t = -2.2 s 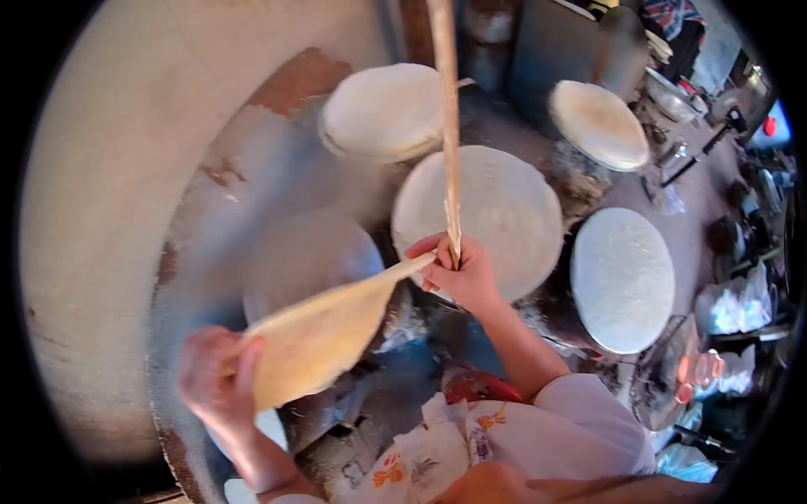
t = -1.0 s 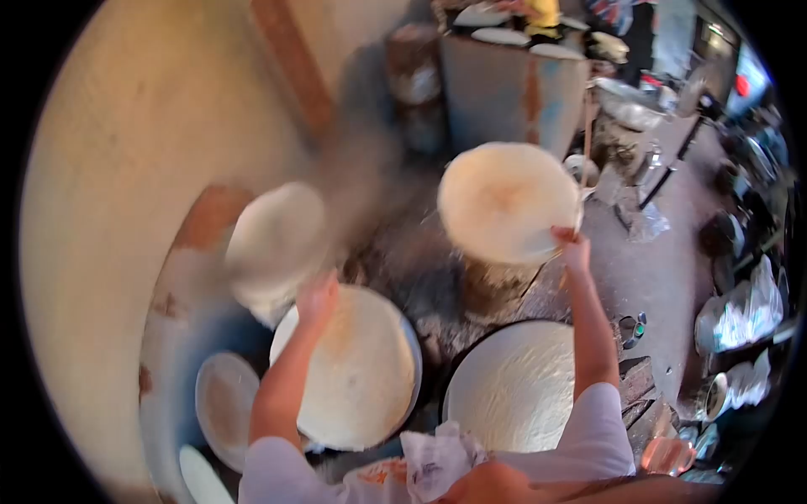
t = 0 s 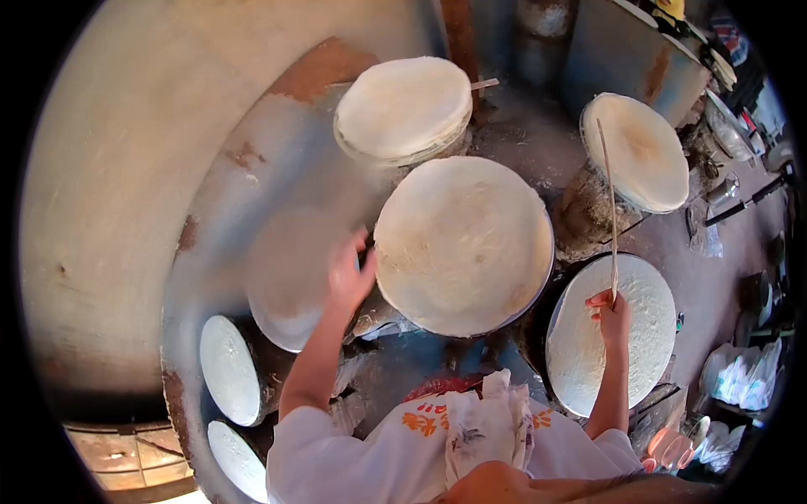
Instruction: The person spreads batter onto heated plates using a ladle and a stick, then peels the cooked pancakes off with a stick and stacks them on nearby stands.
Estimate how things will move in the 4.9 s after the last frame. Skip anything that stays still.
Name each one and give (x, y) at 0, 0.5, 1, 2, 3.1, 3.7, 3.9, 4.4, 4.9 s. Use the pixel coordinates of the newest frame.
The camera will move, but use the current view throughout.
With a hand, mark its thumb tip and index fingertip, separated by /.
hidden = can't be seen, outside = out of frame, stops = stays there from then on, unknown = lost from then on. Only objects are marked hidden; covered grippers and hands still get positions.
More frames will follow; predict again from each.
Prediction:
flat wooden stick: (613, 214) (562, 249) (611, 83) (708, 156) outside outside outside hidden outside
thin round cooked pancake: (463, 244) (463, 243) (520, 140) (631, 155) hidden hidden hidden hidden hidden
left hand: (380, 256)/(372, 232) (414, 297)/(415, 294) (543, 75)/(538, 65) (432, 265)/(430, 255) outside outside outside unknown
right hand: (602, 302)/(597, 298) (546, 317)/(543, 321) (600, 194)/(608, 186) (686, 193)/(688, 197) outside outside outside outside outside

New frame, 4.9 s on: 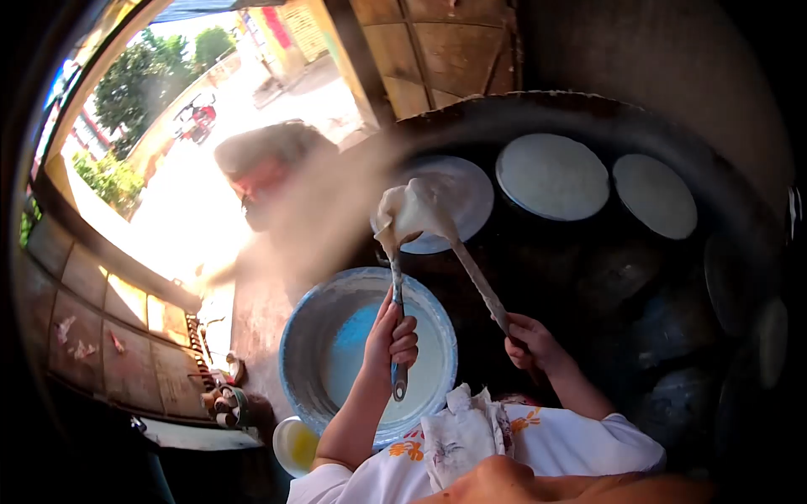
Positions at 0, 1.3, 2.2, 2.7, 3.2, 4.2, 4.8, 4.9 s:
flat wooden stick: (477, 277) (752, 315) (749, 299) (755, 292) (752, 253) (757, 271) (751, 272) (757, 277)
metal ladle: (396, 277) (763, 283) (740, 240) (739, 243) (764, 239) (763, 237) (740, 242) (739, 248)
left hand: (394, 302)/(400, 284) (761, 278)/(758, 280) (738, 244)/(737, 246) (735, 241)/(733, 244) (760, 244)/(760, 257) (759, 246)/(765, 252) (740, 249)/(740, 243) (738, 256)/(737, 251)
right hand: (511, 326)/(494, 318) (734, 337)/(742, 332) (737, 323)/(741, 317) (749, 313)/(752, 305) (752, 287)/(751, 277) (758, 285)/(757, 278) (760, 295)/(758, 288) (760, 297)/(759, 289)

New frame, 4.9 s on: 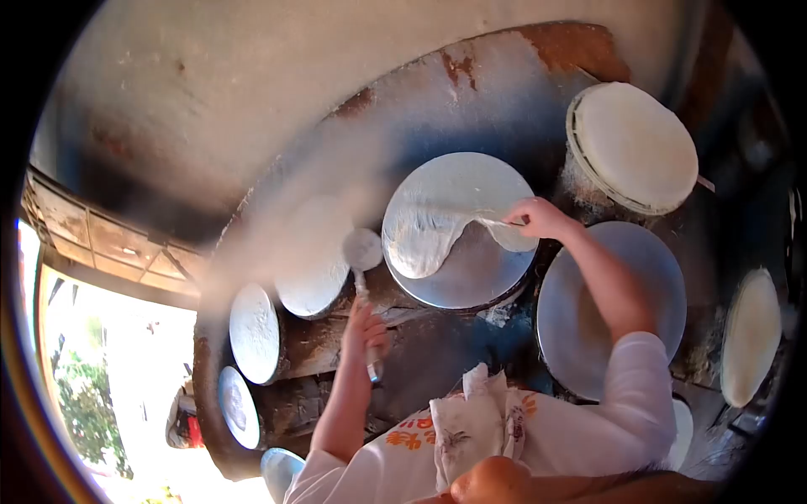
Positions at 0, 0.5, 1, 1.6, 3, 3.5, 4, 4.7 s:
flat wooden stick: (485, 220) (470, 276) (402, 309) (463, 314) (515, 294) (487, 255) (436, 379) (646, 397)
metal ladle: (362, 290) (355, 287) (277, 322) (294, 330) (421, 257) (400, 316) (371, 376) (673, 378)
left hand: (361, 311)/(361, 298) (350, 309)/(350, 304) (277, 330)/(272, 350) (293, 345)/(297, 324) (418, 265)/(413, 268) (387, 318)/(375, 341) (365, 374)/(354, 400) (663, 377)/(664, 377)
right hand: (522, 233)/(507, 228) (517, 314)/(512, 305) (393, 327)/(405, 320) (461, 350)/(467, 338) (511, 330)/(512, 321) (493, 315)/(502, 297) (471, 408)/(473, 395) (615, 417)/(630, 409)

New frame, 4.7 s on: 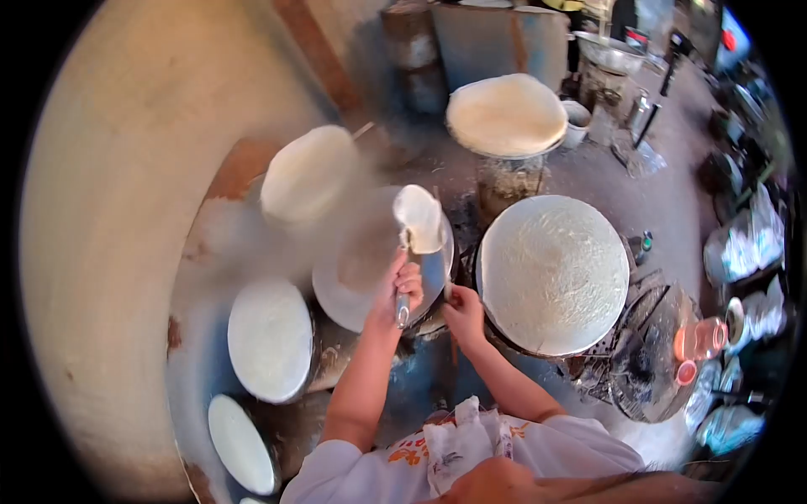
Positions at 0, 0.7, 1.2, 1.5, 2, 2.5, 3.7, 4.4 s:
flat wooden stick: (446, 271) (403, 230) (417, 223) (368, 241) (378, 256) (388, 247) (399, 296) (377, 343)
metal ladle: (409, 244) (359, 244) (325, 274) (324, 290) (352, 314) (378, 329) (307, 359) (255, 392)
left hand: (399, 255)/(398, 254) (366, 259)/(357, 239) (339, 301)/(328, 281) (347, 317)/(329, 301) (381, 350)/(359, 333) (405, 376)/(385, 360) (334, 386)/(310, 362) (277, 419)/(258, 392)
right hand: (448, 307)/(451, 290) (431, 281)/(426, 271) (443, 267)/(436, 258) (410, 261)/(400, 258) (427, 256)/(418, 254) (423, 243)/(413, 245) (445, 345)/(442, 332) (381, 371)/(385, 359)

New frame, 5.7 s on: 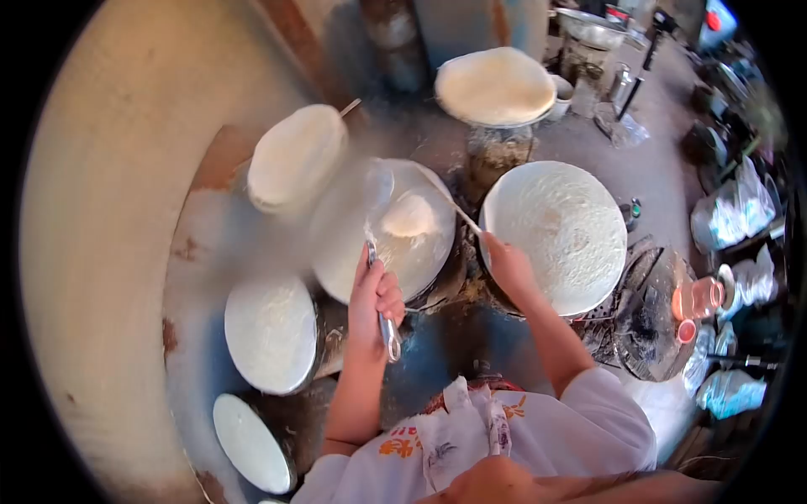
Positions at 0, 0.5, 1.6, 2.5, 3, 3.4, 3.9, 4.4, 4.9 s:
flat wooden stick: (462, 214) (432, 289) outside outside outside outside outside outside outside
metal ladle: (372, 249) (387, 276) outside outside outside outside outside outside outside
left hand: (382, 263)/(375, 242) (392, 276)/(387, 272) outside outside outside outside outside outside outside
right hand: (485, 253)/(477, 241) (452, 311)/(446, 301) outside outside outside outside outside outside outside

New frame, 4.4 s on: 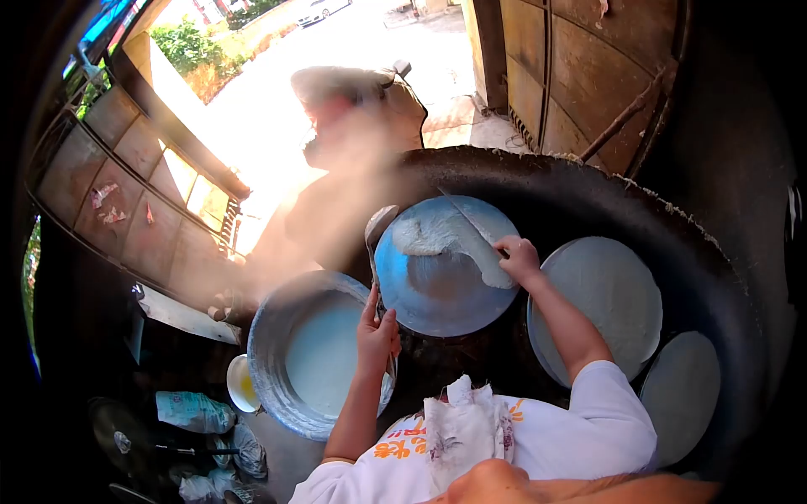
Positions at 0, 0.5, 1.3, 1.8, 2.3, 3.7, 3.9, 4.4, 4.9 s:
flat wooden stick: (475, 227) (429, 237) (463, 300) (372, 324) (423, 343) (497, 309) (482, 298) (476, 298) (510, 322)
metal ladle: (375, 271) (369, 273) (397, 343) (304, 336) (278, 346) (377, 300) (381, 295) (379, 285) (381, 292)
left hand: (392, 310)/(375, 286) (388, 314)/(369, 293) (410, 384)/(395, 358) (322, 370)/(304, 342) (288, 378)/(279, 348) (380, 348)/(373, 313) (379, 348)/(374, 312) (378, 336)/(375, 301) (380, 308)/(384, 286)
right hand: (494, 263)/(486, 257) (473, 254)/(467, 253) (523, 310)/(509, 301) (388, 352)/(389, 340) (410, 365)/(418, 359) (491, 350)/(500, 337) (488, 341)/(494, 331) (487, 330)/(489, 323) (512, 355)/(515, 343)

